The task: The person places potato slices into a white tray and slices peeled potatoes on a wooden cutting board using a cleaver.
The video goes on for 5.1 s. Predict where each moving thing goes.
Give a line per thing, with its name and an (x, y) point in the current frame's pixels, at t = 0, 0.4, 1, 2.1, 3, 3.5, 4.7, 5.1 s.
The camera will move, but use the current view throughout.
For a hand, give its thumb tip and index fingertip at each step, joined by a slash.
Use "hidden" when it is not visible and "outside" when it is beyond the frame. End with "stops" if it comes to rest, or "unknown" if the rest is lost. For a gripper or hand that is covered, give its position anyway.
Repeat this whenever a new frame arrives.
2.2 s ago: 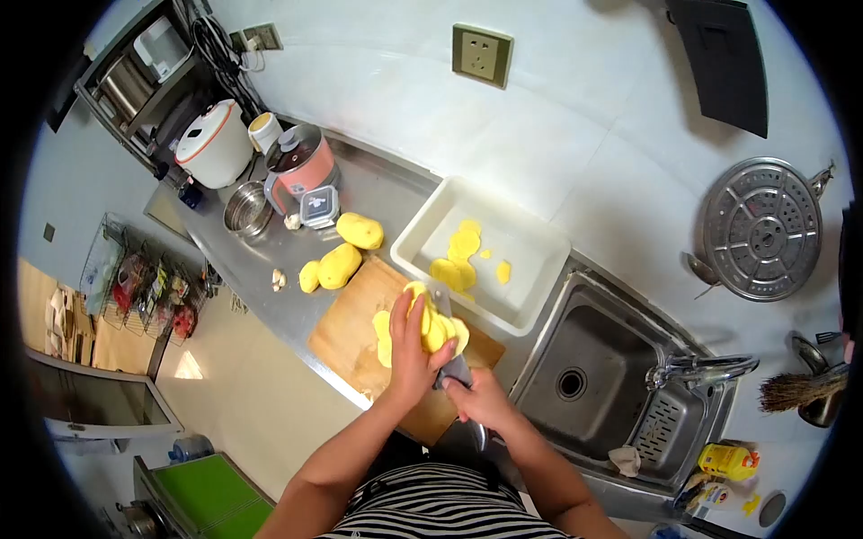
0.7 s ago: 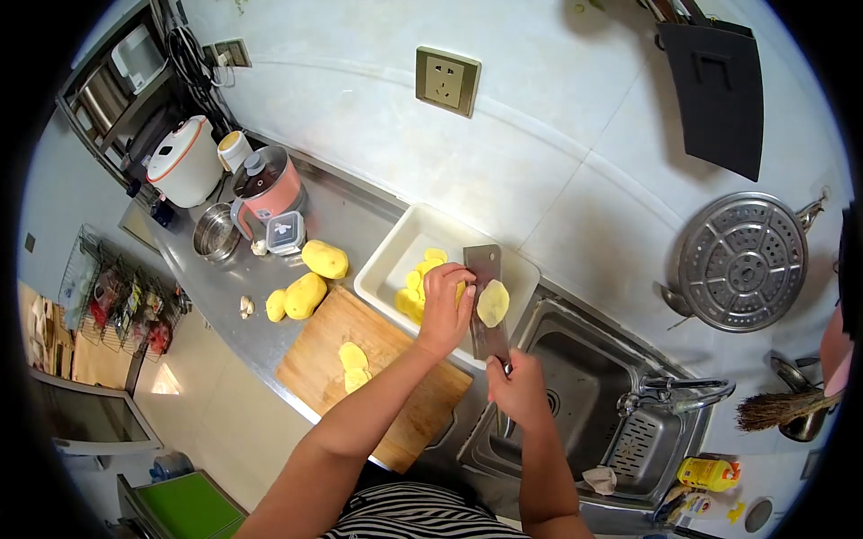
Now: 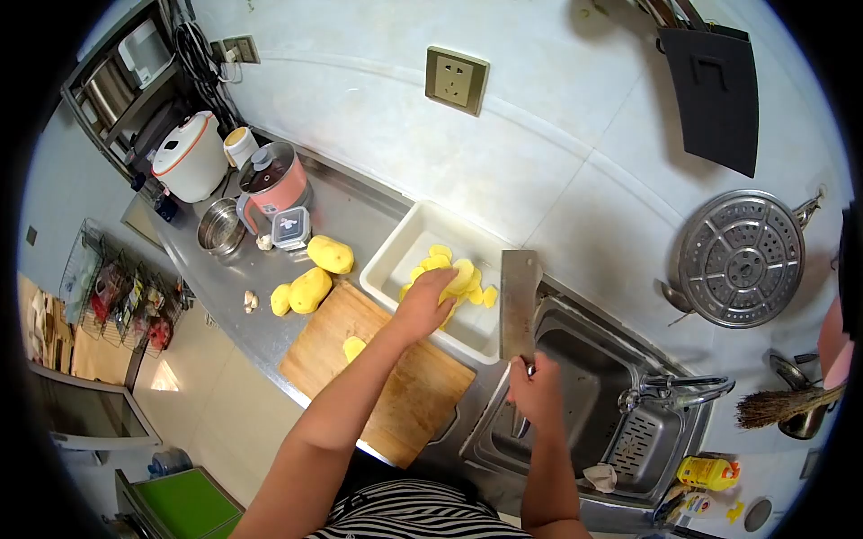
steel cleaver: (518, 307) (526, 326) (419, 388) (489, 329) (438, 357) (399, 371) (385, 395) (385, 398)
small stack of potato slices: (355, 350) (360, 363) (360, 378) (427, 291) hidden hidden hidden hidden
small peeled potato: (280, 299) (280, 299) (280, 299) (280, 299) (281, 294) (281, 334) (370, 408) (367, 408)
left hand: (448, 288)/(451, 269) (369, 357)/(360, 327) (365, 400)/(356, 361) (436, 307)/(420, 267) (295, 313)/(282, 287) (281, 334)/(281, 323) (379, 419)/(354, 405) (387, 427)/(376, 410)
right hand: (514, 360)/(513, 367) (522, 374)/(520, 385) (433, 423)/(444, 436) (490, 378)/(494, 384) (446, 404)/(452, 411) (411, 416)/(421, 426) (406, 426)/(413, 425) (408, 429)/(414, 428)

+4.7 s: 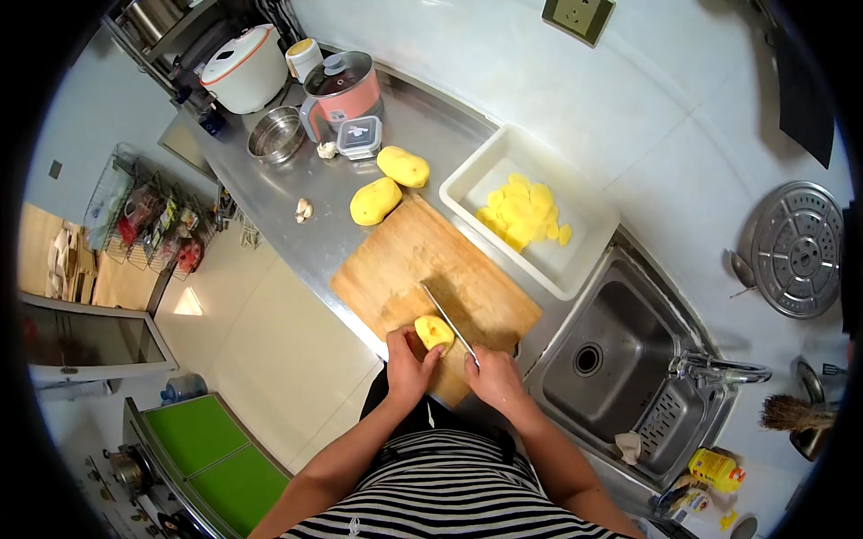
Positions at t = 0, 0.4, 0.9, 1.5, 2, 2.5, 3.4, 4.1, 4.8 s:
steel cleaver: (449, 321) (449, 323) (459, 319) (446, 322) (445, 326) (429, 306) (434, 317) (444, 331) (440, 323)
left hand: (438, 347)/(413, 329) (445, 358)/(439, 337) (437, 337)/(425, 314) (443, 337)/(442, 327) (437, 336)/(438, 327) (440, 335)/(441, 325) (438, 342)/(442, 331) stops
right hand: (468, 358)/(474, 358) (471, 361)/(475, 361) (478, 357)/(485, 361) (475, 358)/(477, 349) (486, 366)/(485, 350) (467, 341)/(472, 338) (479, 353)/(478, 351) (486, 367)/(489, 366) (474, 359)/(477, 356)

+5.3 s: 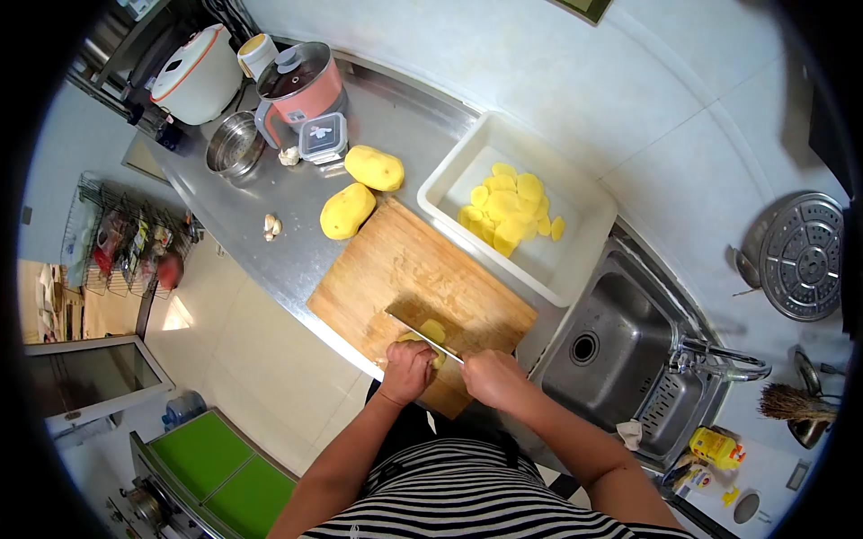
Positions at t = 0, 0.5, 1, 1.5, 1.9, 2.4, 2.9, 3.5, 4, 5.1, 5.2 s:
steel cleaver: (423, 337) (441, 355) (427, 340) (423, 338) (438, 351) (415, 336) (445, 357) (430, 343) (435, 353) (414, 339) (415, 338)
right hand: (466, 371)/(471, 371) (487, 387)/(491, 386) (468, 372)/(473, 372) (466, 375)/(472, 374) (479, 382)/(490, 384) (454, 369)/(464, 370) (483, 388)/(493, 389) (467, 374)/(478, 375) (480, 385)/(489, 389) (461, 373)/(465, 372) (459, 371)/(465, 370)

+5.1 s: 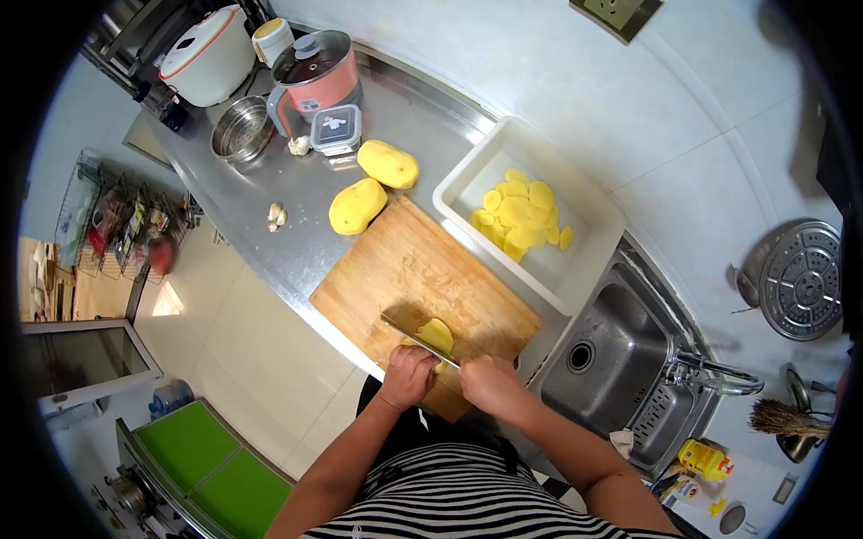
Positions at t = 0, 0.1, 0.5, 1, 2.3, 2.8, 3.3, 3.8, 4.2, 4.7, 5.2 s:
steel cleaver: (419, 341) (420, 340) (443, 362) (422, 343) (440, 359) (416, 345) (439, 359) (418, 345) (427, 352) (428, 354) (412, 345)
right hand: (466, 377)/(470, 376) (464, 375)/(469, 374) (485, 392)/(491, 391) (464, 379)/(470, 379) (479, 392)/(493, 395) (465, 382)/(467, 381) (480, 391)/(490, 393) (465, 386)/(466, 383) (466, 384)/(477, 385) (470, 389)/(478, 391) (452, 379)/(463, 381)

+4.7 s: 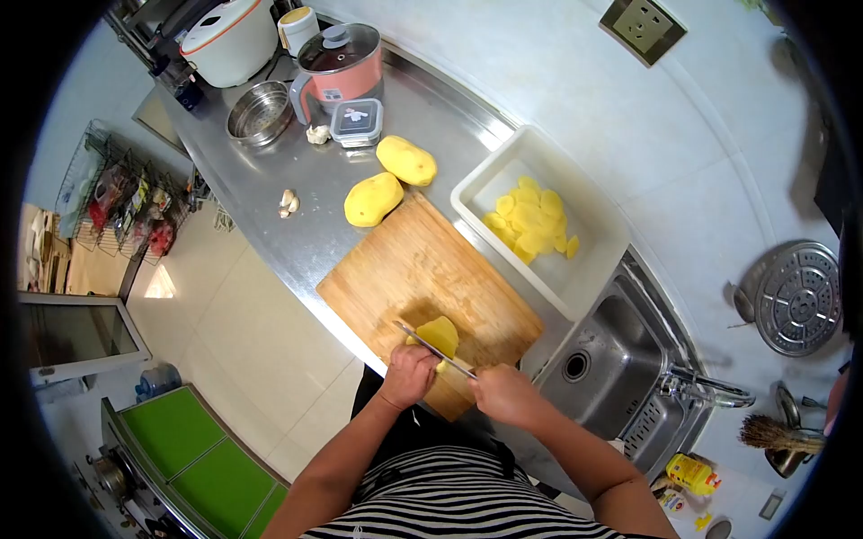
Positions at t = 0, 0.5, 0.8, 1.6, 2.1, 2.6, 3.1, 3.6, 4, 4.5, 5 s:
steel cleaver: (434, 350) (418, 341) (438, 355) (423, 340) (443, 359) (415, 343) (432, 348) (483, 345) (499, 347) (514, 352) (519, 351)
handful of potato slices: hidden hidden hidden hidden hidden (444, 333) (444, 333) (444, 333) (451, 334) (441, 332) (481, 242)
left hand: (434, 365)/(437, 359) (434, 366)/(437, 361) (432, 365)/(434, 360) (432, 365)/(432, 360) (431, 365)/(433, 359) (431, 364)/(432, 360) (425, 369)/(425, 363) (420, 390)/(407, 365) (446, 351)/(446, 314) (447, 354)/(461, 327) (497, 248)/(497, 224)
right hand: (474, 387)/(482, 390) (456, 377)/(466, 380) (476, 390)/(482, 389) (455, 374)/(466, 379) (478, 395)/(491, 397) (455, 384)/(458, 383) (483, 377)/(480, 373) (510, 388)/(510, 382) (517, 394)/(519, 389) (527, 397)/(527, 396) (528, 396)/(527, 396)

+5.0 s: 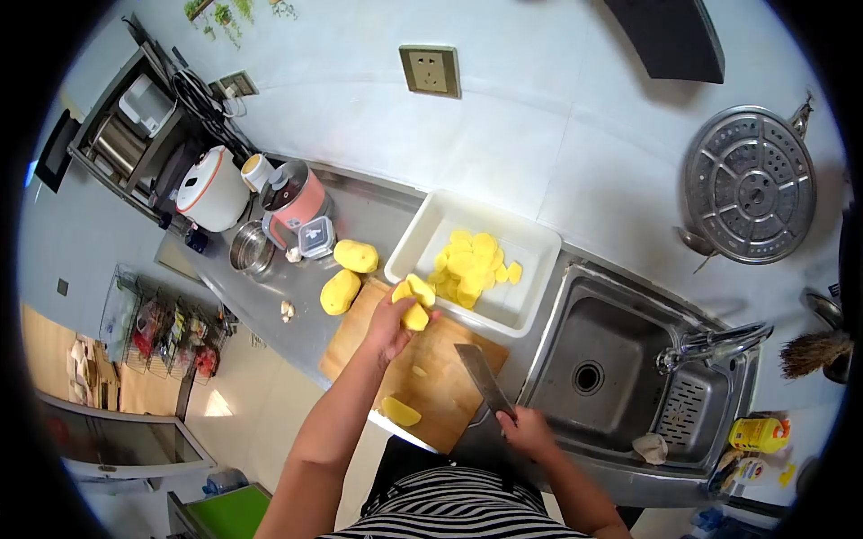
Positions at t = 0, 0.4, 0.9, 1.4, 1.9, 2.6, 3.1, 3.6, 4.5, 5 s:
steel cleaver: (481, 377) (478, 386) (475, 380) (471, 384) (466, 396) (432, 394) (430, 397) (418, 407) (415, 409) (399, 399)
handful of potato slices: (414, 299) (439, 255) (460, 266) stops
left hand: (413, 299)/(416, 281) (440, 252)/(446, 241) (437, 239)/(447, 247) (428, 264)/(422, 246) (399, 256)/(400, 247) (396, 430)/(385, 417) (410, 409)/(402, 399) stops
right hand: (499, 414)/(505, 416) (495, 422)/(503, 425) (494, 418)/(498, 420) (489, 421)/(495, 422) (483, 435)/(490, 434) (455, 422)/(466, 424) (457, 423)/(469, 426) (450, 431)/(454, 424) (448, 434)/(457, 433) (434, 425)/(440, 424)

